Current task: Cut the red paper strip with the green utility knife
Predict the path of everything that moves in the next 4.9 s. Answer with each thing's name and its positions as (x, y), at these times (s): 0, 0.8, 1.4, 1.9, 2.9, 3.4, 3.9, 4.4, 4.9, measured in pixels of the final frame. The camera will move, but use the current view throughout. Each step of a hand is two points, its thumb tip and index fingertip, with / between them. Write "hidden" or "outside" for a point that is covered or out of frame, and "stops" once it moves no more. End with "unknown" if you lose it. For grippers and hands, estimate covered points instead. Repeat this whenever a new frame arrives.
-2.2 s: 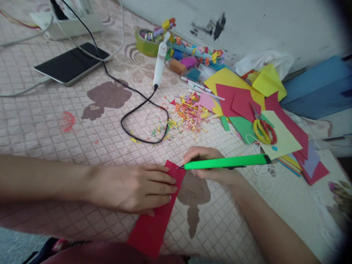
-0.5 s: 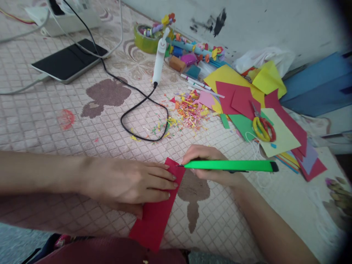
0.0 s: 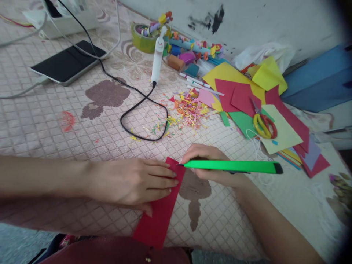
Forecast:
red paper strip: (161, 205) (167, 206) (167, 206) (168, 205) (171, 207) stops
left hand: (158, 207)/(174, 196) (161, 210)/(178, 200) (162, 213)/(178, 199) (159, 214)/(179, 200) (163, 221)/(181, 199) (161, 224)/(180, 200) (159, 221)/(180, 202) (157, 224)/(180, 201) (157, 229)/(181, 201)

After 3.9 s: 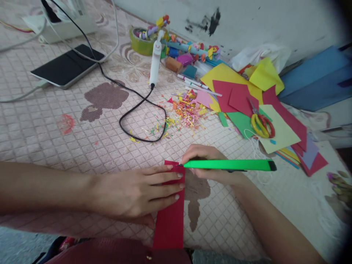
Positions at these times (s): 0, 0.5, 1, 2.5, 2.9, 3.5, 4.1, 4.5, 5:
red paper strip: (171, 207) (172, 206) (172, 206) (183, 205) (183, 205) (185, 204) stops
left hand: (159, 222)/(179, 203) (156, 225)/(180, 201) (157, 230)/(181, 202) (164, 237)/(184, 201) (164, 237)/(185, 201) (161, 235)/(184, 200) (165, 237)/(185, 200) (161, 235)/(184, 200) (161, 235)/(184, 201)

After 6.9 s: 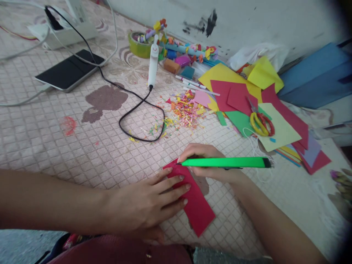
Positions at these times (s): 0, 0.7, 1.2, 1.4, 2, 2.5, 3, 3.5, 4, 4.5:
red paper strip: (190, 197) (192, 193) (192, 193) (193, 193) (193, 194) (193, 194) (192, 192) (192, 193) (193, 190) (194, 190)
left hand: (166, 243)/(188, 205) (174, 244)/(192, 204) (173, 245)/(191, 202) (174, 238)/(188, 204) (166, 159)/(161, 165) (172, 122)/(171, 121) (164, 224)/(183, 217) (163, 225)/(186, 201) (169, 238)/(189, 202) (170, 237)/(189, 200)

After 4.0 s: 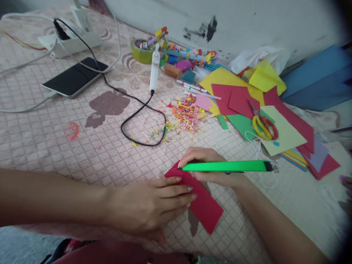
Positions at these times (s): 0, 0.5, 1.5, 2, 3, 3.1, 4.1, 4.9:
red paper strip: (195, 196) (195, 195) (197, 192) (197, 191) (197, 191) (197, 191) (198, 189) (197, 186)
left hand: (170, 246)/(190, 208) (171, 245)/(190, 206) (173, 246)/(192, 208) (173, 241)/(190, 207) (172, 240)/(191, 207) (172, 239)/(191, 206) (174, 237)/(191, 207) (177, 238)/(194, 205)

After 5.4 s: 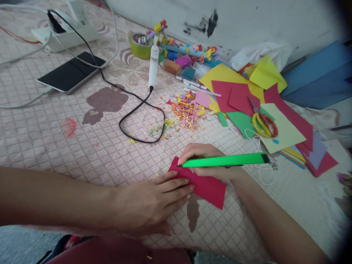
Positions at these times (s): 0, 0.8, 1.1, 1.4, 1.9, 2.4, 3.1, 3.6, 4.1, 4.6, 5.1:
green utility knife: (224, 161) (225, 161) (225, 161) (227, 166) (227, 165) (226, 164) (226, 165) (228, 170) (228, 169) (227, 167) (227, 166)
left hand: (173, 233)/(191, 200) (171, 235)/(190, 202) (172, 236)/(191, 202) (173, 237)/(191, 202) (165, 229)/(176, 218) (162, 172)/(161, 176) (174, 113)/(189, 106) (162, 201)/(176, 197) (163, 218)/(183, 194) (165, 226)/(188, 191) (166, 225)/(187, 191)

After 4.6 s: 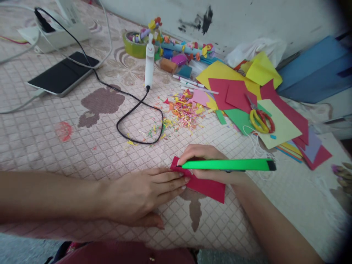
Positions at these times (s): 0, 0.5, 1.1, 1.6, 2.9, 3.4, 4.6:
left hand: (168, 227)/(189, 191) (169, 226)/(189, 190) (173, 232)/(190, 194) (173, 232)/(188, 193) (158, 203)/(181, 177) stops

